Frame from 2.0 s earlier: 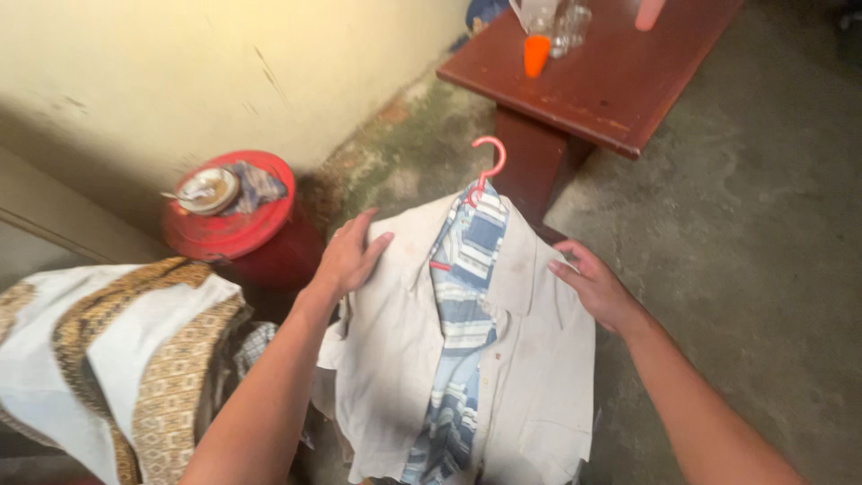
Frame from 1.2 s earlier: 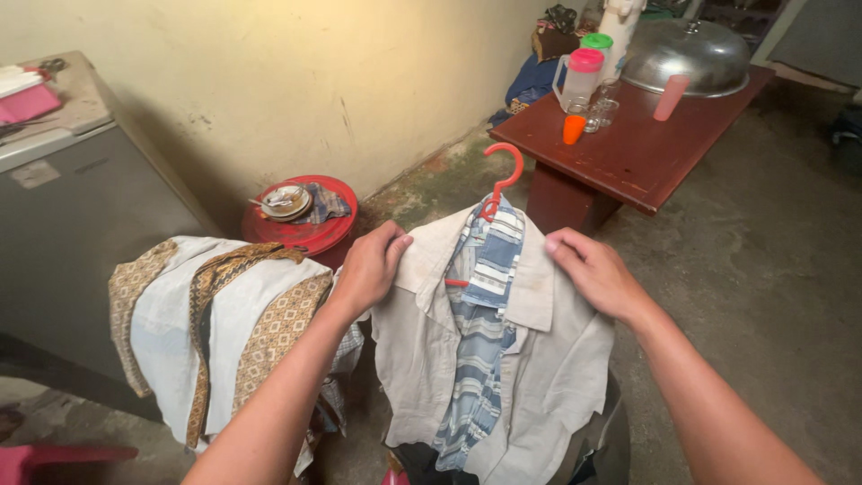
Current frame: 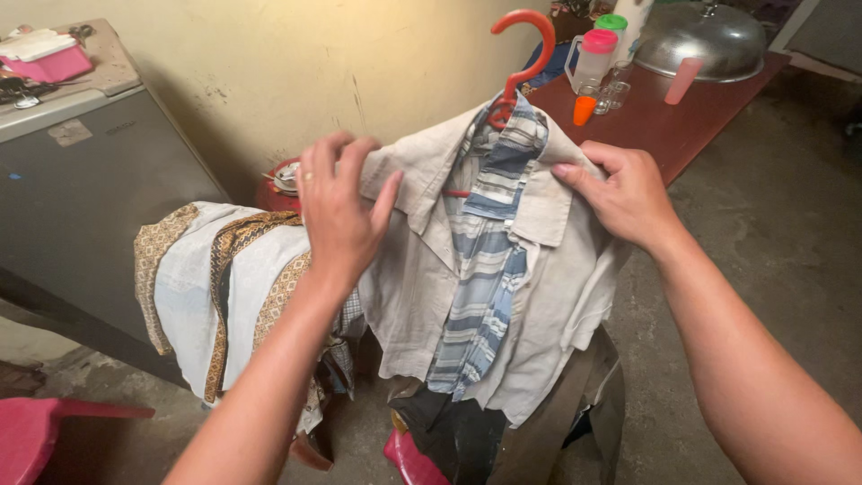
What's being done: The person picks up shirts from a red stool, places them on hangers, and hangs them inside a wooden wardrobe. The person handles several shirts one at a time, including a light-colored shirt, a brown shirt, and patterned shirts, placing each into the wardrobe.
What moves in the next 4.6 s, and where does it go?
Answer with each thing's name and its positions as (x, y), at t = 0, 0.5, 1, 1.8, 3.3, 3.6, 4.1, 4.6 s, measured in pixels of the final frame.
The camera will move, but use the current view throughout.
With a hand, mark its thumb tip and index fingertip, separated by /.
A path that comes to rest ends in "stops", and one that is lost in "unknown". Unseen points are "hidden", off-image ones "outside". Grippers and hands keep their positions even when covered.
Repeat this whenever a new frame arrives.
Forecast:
light-colored shirt with blue striped inner on red hanger: (488, 263) (474, 252) (469, 251) (416, 272) outside outside outside outside
left hand: (390, 180)/(370, 157) (457, 237)/(448, 245) (462, 252)/(443, 264) (271, 229)/(258, 238) unknown
right hand: (560, 173)/(566, 173) (561, 163)/(558, 158) (540, 161)/(551, 168) (440, 158)/(447, 154) outside outside unknown

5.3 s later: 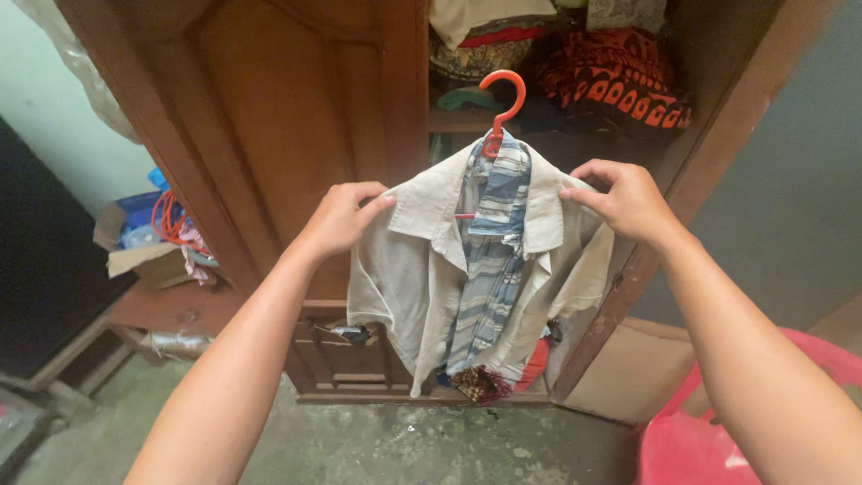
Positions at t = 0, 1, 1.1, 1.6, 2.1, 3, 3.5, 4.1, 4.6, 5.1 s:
light-colored shirt with blue striped inner on red hanger: (481, 263) (502, 264) (503, 266) (502, 249) (513, 303) (464, 266) (453, 265) (439, 244) (428, 261) (421, 233)
left hand: (392, 200)/(393, 202) (412, 204)/(410, 208) (414, 206)/(412, 210) (422, 181)/(419, 179) (468, 194)/(459, 172) (487, 247)/(478, 218) (466, 206)/(464, 200) (457, 175)/(458, 173) (429, 201)/(427, 192) (435, 231)/(425, 215)
right hand: (564, 195)/(571, 184) (575, 199)/(579, 192) (575, 200)/(580, 193) (575, 223)/(570, 214) (531, 283)/(528, 264) (478, 271)/(482, 256) (463, 219)/(463, 206) (445, 180)/(457, 178) (422, 215)/(430, 206) (428, 191)/(429, 184)

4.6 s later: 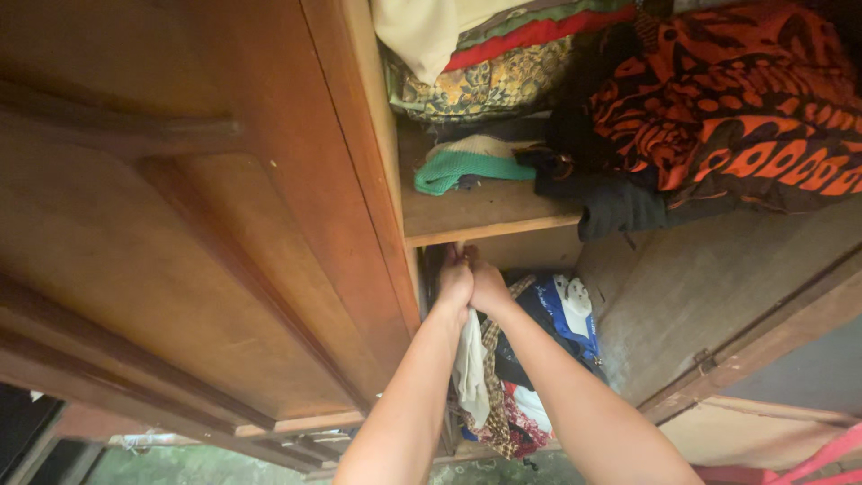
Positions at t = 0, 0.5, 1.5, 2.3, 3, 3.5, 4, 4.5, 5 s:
light-colored shirt with blue striped inner on red hanger: (470, 353) (456, 307) (493, 317) (493, 317) (493, 317) (493, 317) (493, 317) (493, 317) hidden
left hand: (463, 258)/(457, 241) (477, 309)/(459, 279) (491, 397)/(461, 366) (514, 439)/(482, 400) (549, 428)/(530, 385) (594, 407)/(592, 371) (580, 444)/(598, 415) outside unknown
right hand: (455, 278)/(462, 261) (456, 234)/(455, 220) (516, 365)/(519, 336) (611, 395)/(594, 362) (721, 415)/(695, 382) outside outside unknown

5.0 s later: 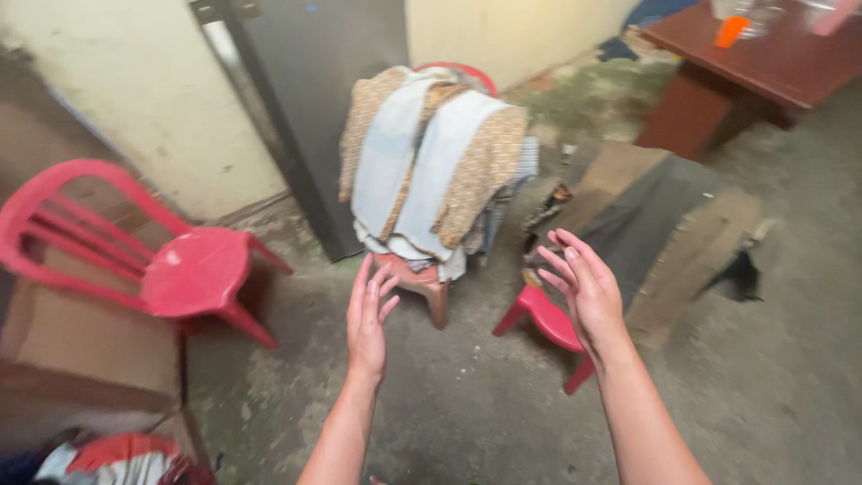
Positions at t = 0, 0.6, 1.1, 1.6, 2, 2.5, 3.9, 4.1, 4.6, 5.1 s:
left hand: (369, 283)/(368, 257) (551, 289)/(547, 263) (568, 299)/(562, 274) (494, 286)/(488, 261) (451, 240)/(449, 223) (484, 188)/(485, 176) (684, 137)/(671, 134) (685, 135)/(672, 133) (678, 150)/(652, 153) (672, 161)/(646, 163)
right hand: (572, 251)/(558, 232) (832, 354)/(812, 326) (831, 374)/(809, 348) (729, 307)/(711, 285) (654, 239)/(641, 225) (666, 208)/(658, 197) (827, 170)/(818, 165) (803, 166)/(796, 162) (721, 179)/(717, 179) (662, 203)/(660, 219)

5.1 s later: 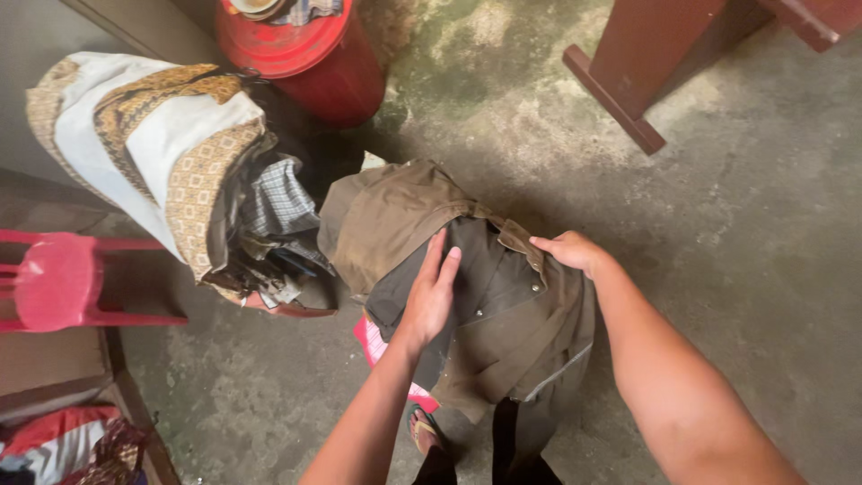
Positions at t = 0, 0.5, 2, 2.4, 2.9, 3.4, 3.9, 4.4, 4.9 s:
brown shirt on wire hanger: (465, 290) (473, 268) outside outside outside outside outside outside outside
left hand: (454, 252)/(443, 228) (418, 271)/(408, 249) outside outside outside outside outside outside outside
right hand: (533, 240)/(540, 254) (581, 179)/(598, 157) outside outside outside outside outside (93, 405)/(147, 379) outside

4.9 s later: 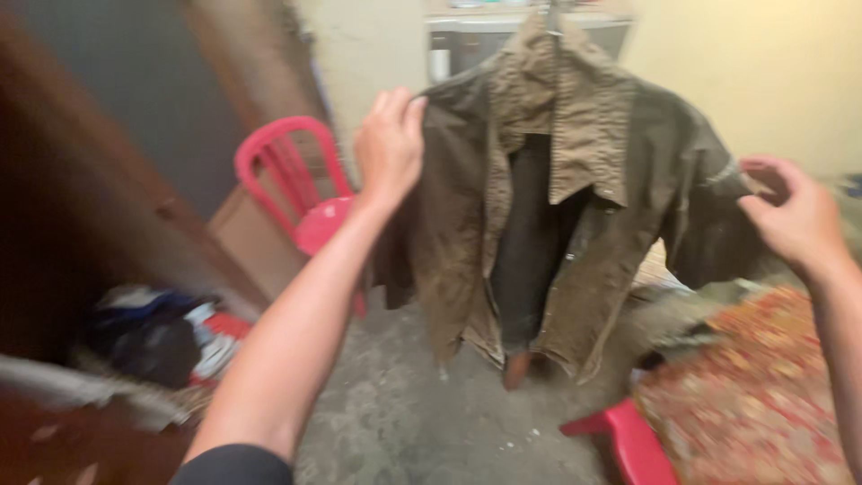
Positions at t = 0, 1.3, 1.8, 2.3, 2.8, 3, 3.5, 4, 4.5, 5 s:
brown shirt on wire hanger: (539, 216) (337, 187) (339, 195) (314, 207) (241, 264) (219, 291) (168, 297) (142, 284) (110, 298) (96, 298)
left hand: (420, 98)/(413, 106) (284, 170)/(259, 180) (317, 197)/(310, 201) (172, 186)/(111, 195) (184, 211)/(120, 228) (142, 232)/(116, 240) (98, 230)/(82, 245) (82, 244)/(47, 272) (79, 268)/(41, 282) (80, 269)/(41, 276)
right hand: (746, 196)/(749, 164) (345, 83)/(335, 80) (313, 88)/(305, 85) (312, 103)/(303, 104) (238, 223)/(214, 222) (220, 257)/(175, 249) (175, 272)/(121, 253) (113, 267)/(61, 258) (101, 283)/(48, 275) (106, 279)/(60, 268)

